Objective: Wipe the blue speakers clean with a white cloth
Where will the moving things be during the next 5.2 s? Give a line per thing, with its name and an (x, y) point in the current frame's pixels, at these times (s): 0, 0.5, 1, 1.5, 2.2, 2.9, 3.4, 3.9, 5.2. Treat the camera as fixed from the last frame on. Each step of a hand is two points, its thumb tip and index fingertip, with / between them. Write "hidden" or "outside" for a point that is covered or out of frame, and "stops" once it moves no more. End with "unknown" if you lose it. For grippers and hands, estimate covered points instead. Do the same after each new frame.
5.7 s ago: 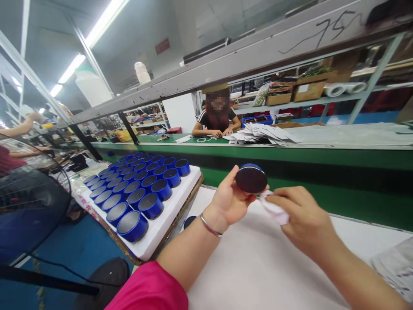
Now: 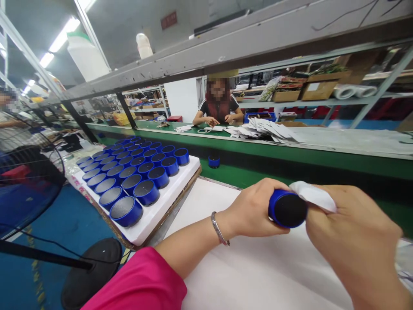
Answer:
blue round speaker: (287, 209) (276, 197) (274, 195) (283, 193) (272, 194) (275, 191) (278, 193) (273, 190) (271, 189)
white cloth: (314, 196) (328, 200) (322, 207) (337, 194) (314, 196) (317, 195) (328, 200) (329, 198) (334, 203)
left hand: (294, 229)/(287, 193) (301, 230)/(286, 190) (279, 195)/(285, 179) (280, 189)/(283, 176) (274, 181)/(284, 178) (269, 175)/(271, 173) (273, 173)/(284, 178) (262, 176)/(284, 177) (251, 165)/(278, 181)
right hand: (305, 195)/(297, 195) (305, 192)/(313, 188) (303, 196)/(298, 194) (310, 184)/(320, 187) (292, 188)/(300, 189) (295, 188)/(299, 193) (302, 189)/(312, 188) (301, 185)/(312, 185) (305, 193)/(309, 186)

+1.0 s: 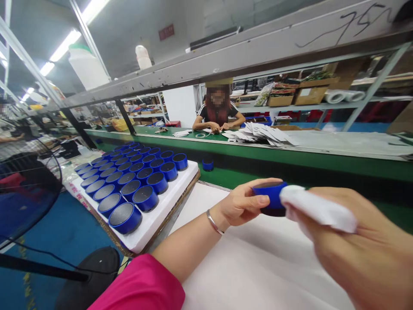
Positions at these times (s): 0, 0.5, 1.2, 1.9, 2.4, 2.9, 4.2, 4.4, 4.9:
blue round speaker: (270, 198) (279, 196) (270, 196) (273, 194) (276, 196) (271, 193) (269, 192) (272, 198) (256, 184)
white cloth: (315, 208) (330, 196) (308, 198) (311, 198) (321, 202) (323, 200) (327, 204) (309, 206) (273, 217)
left hand: (274, 198)/(280, 182) (275, 192)/(279, 179) (268, 185)/(279, 181) (265, 179)/(267, 176) (268, 177)/(280, 181) (258, 180)/(279, 181) (247, 169)/(274, 184) (263, 165)/(279, 191) (245, 158)/(254, 183)
right hand: (297, 198)/(292, 197) (304, 186)/(314, 189) (287, 191)/(296, 192) (289, 191)/(295, 196) (296, 191)/(307, 190) (296, 187)/(307, 187) (299, 195)/(303, 189) (304, 200)/(294, 193) (288, 210)/(261, 207)

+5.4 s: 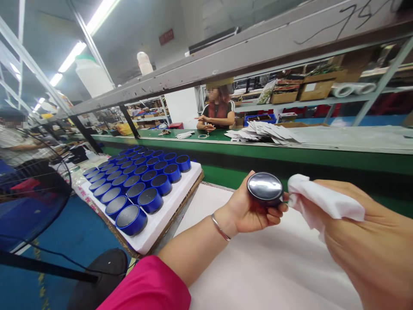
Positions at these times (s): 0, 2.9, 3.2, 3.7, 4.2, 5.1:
blue round speaker: (265, 189) (216, 166) stops
blue round speaker: (184, 163) (281, 194) (285, 196) (288, 206) (278, 196) (276, 195)
white cloth: hidden (333, 203) (296, 214) (316, 203) (296, 213) (347, 201)
left hand: (252, 172)/(282, 193) (300, 221)/(290, 182) (300, 220)/(297, 195) (300, 226)/(294, 196) (294, 221)/(288, 193) (321, 228)/(289, 177)

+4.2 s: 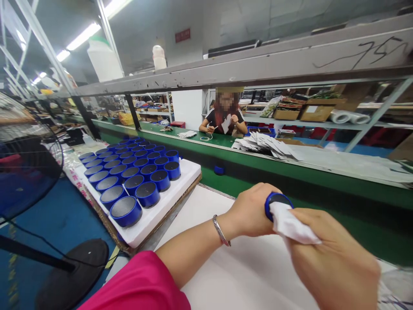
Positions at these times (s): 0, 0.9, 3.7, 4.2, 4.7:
blue round speaker: (278, 208) (283, 206) (286, 204) (277, 194) (284, 206)
white cloth: (292, 226) (340, 221) (345, 219) (338, 216) hidden
left hand: (287, 233)/(285, 206) (315, 243)/(289, 190) (280, 194)/(289, 192) (261, 173)/(287, 192) (274, 184)/(290, 200)
right hand: (299, 220)/(284, 213) (304, 203)/(321, 208) (306, 200)/(321, 201) (307, 196)/(318, 198) unknown

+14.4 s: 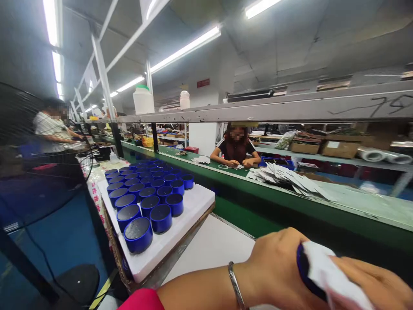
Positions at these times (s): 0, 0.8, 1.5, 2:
blue round speaker: (311, 270) (310, 252) (308, 257) (311, 257)
white cloth: hidden (351, 286) (357, 270) (355, 282)
left hand: outside/(307, 253) (312, 241)/(323, 242) (324, 256)/(320, 255) (301, 229)/(313, 251)

